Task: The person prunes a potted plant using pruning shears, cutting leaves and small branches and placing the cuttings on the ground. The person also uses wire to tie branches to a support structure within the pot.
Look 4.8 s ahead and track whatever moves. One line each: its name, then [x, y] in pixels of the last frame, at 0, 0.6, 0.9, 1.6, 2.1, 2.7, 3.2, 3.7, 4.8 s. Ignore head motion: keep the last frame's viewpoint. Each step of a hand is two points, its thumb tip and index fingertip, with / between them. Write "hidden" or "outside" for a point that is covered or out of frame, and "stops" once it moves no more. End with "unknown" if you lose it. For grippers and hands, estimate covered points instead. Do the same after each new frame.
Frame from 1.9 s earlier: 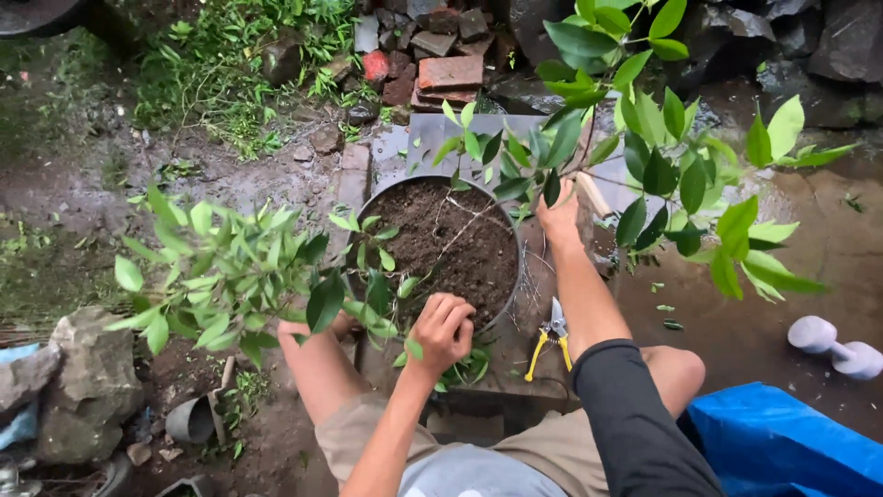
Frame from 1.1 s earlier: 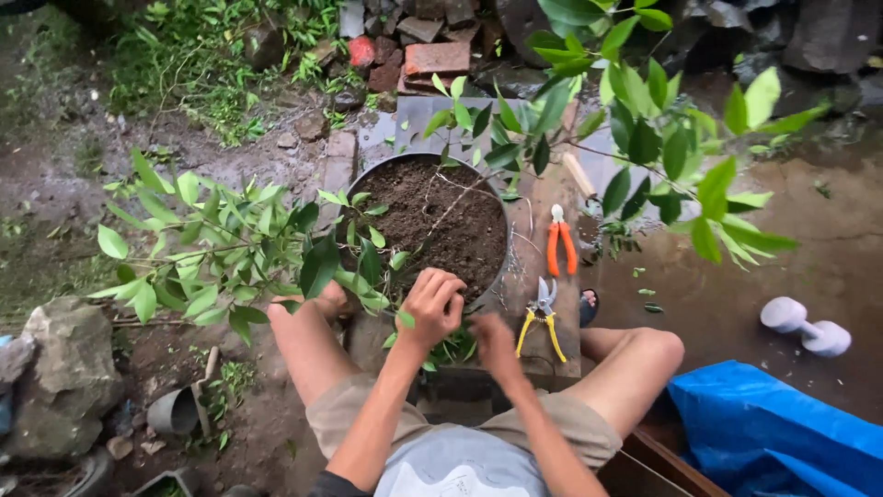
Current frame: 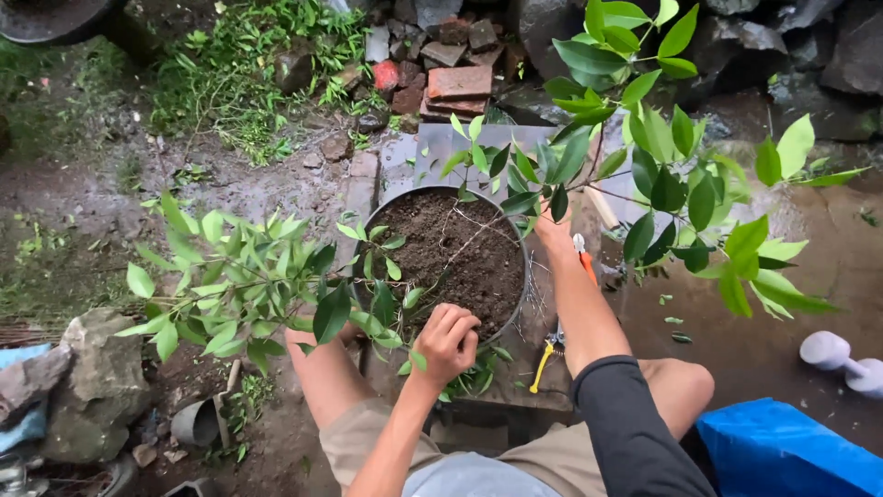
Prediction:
right hand: [539, 192]/[542, 194] [502, 353]/[500, 350] [514, 327]/[514, 336] [525, 224]/[530, 214] [532, 220]/[535, 216] [495, 351]/[494, 347] [511, 336]/[506, 322] [539, 176]/[530, 175] [486, 353]/[488, 342]

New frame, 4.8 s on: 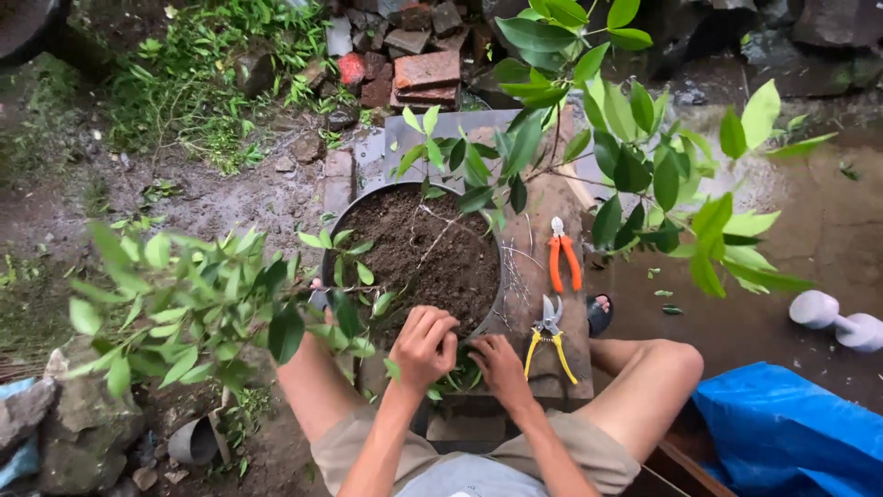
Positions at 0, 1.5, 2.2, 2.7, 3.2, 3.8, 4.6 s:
right hand: [471, 354]/[473, 342] [469, 352]/[470, 349] [493, 221]/[492, 218] [492, 220]/[490, 219] [493, 328]/[495, 321] [488, 205]/[496, 196] [487, 167]/[483, 169]

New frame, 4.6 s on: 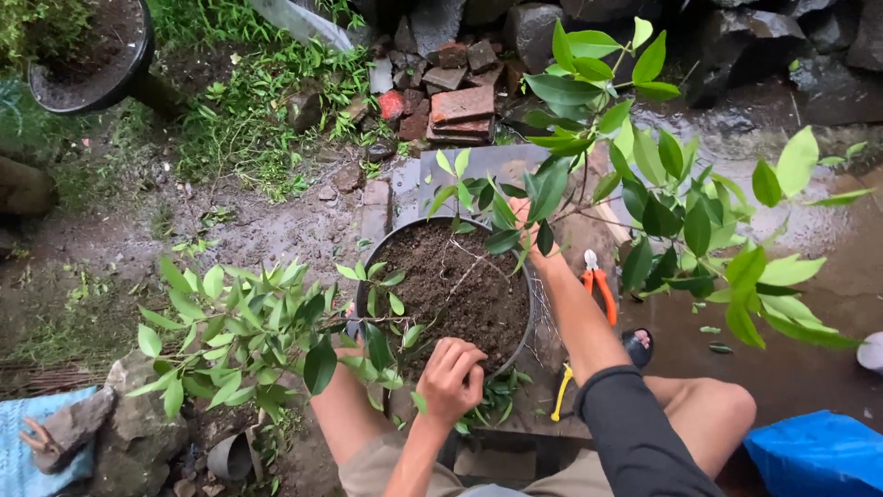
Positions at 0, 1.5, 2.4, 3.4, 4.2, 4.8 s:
pile of cut green leaves: [491, 399] [451, 397] [437, 402] [449, 412] [429, 458] [429, 458]
left hand: [473, 358]/[481, 360] [439, 418]/[409, 391] [421, 418]/[410, 380] [440, 409]/[432, 382] [392, 408]/[383, 382] [388, 407]/[364, 398]
right hand: [518, 200]/[514, 202] [461, 412]/[498, 363] [433, 390]/[453, 361] [471, 398]/[484, 375] [532, 408]/[537, 401] [562, 402]/[598, 392]

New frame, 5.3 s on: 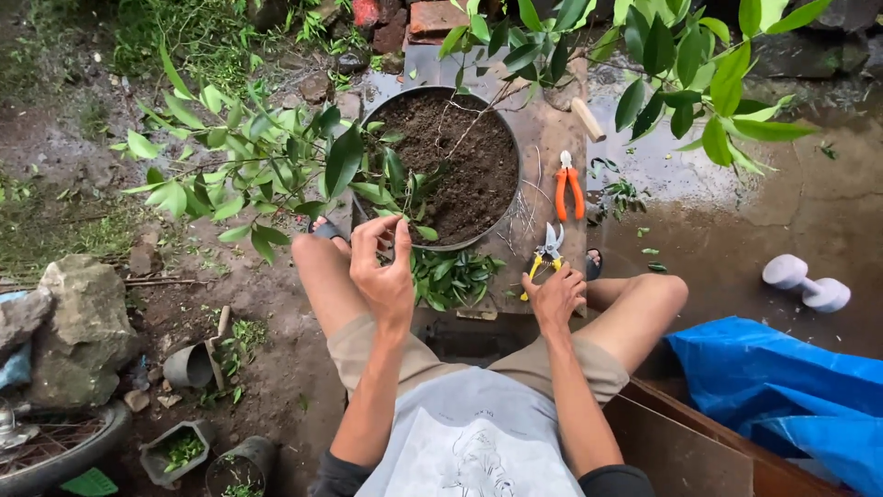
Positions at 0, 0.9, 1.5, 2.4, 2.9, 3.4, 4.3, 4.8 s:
yellow-handled pruning shears: [548, 257] [535, 271] [427, 265] [434, 259] [511, 302] [509, 299] [490, 297] [500, 302]
left hand: [401, 222]/[397, 217] [378, 227]/[378, 224] [377, 226]/[378, 228] [377, 233]/[380, 236] [433, 287]/[433, 288] [451, 279]/[451, 279] [123, 239]/[117, 212] [172, 173]/[168, 150]
right hand: [525, 276]/[567, 266] [569, 300]/[514, 271] [436, 280]/[455, 302] [443, 274]/[460, 300] [523, 312]/[497, 301] [516, 309]/[501, 307] [504, 311]/[484, 309] [509, 319]/[494, 307]

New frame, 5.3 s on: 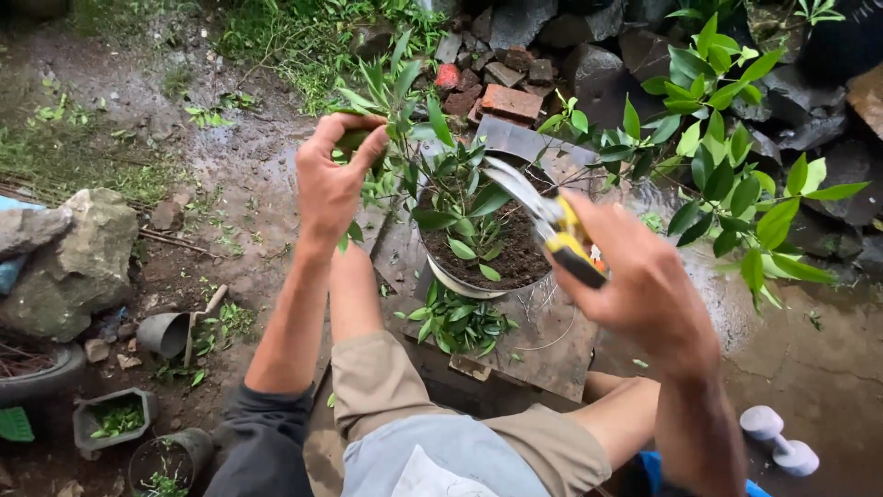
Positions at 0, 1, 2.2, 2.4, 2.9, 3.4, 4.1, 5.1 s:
yellow-handled pruning shears: [552, 217] [501, 175] [497, 184] [498, 187] [589, 275] [570, 349] [560, 351] [534, 351]
left hand: [384, 137]/[381, 127] [436, 144]/[430, 135] [427, 128]/[424, 116] [417, 128]/[417, 115] [319, 134]/[313, 124] [373, 288]/[380, 292] [460, 325]/[466, 312] [303, 226]/[304, 215]
right hand: [553, 259]/[560, 197] [511, 218]/[522, 160] [503, 219]/[514, 169] [503, 218]/[516, 170] [565, 296]/[587, 253] [561, 362]/[548, 353] [552, 360]/[540, 354] [526, 363]/[515, 360]

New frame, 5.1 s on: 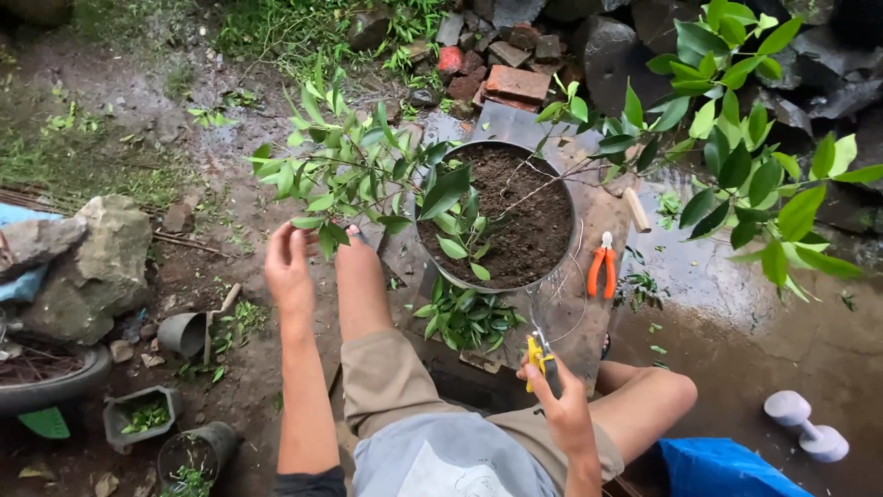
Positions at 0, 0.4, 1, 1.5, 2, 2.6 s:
yellow-handled pruning shears: [539, 355] [525, 355] [433, 328] [404, 290] [391, 280] [392, 276]
left hand: [297, 235]/[298, 223] [322, 223]/[323, 212] [329, 225]/[329, 222] [328, 228]/[326, 221] [332, 225]/[331, 218] [325, 233]/[322, 224]
right hand: [531, 368]/[520, 364] [516, 370]/[508, 365] [432, 345]/[414, 342] [394, 302]/[398, 327] [381, 291]/[388, 318] [380, 284]/[398, 311]

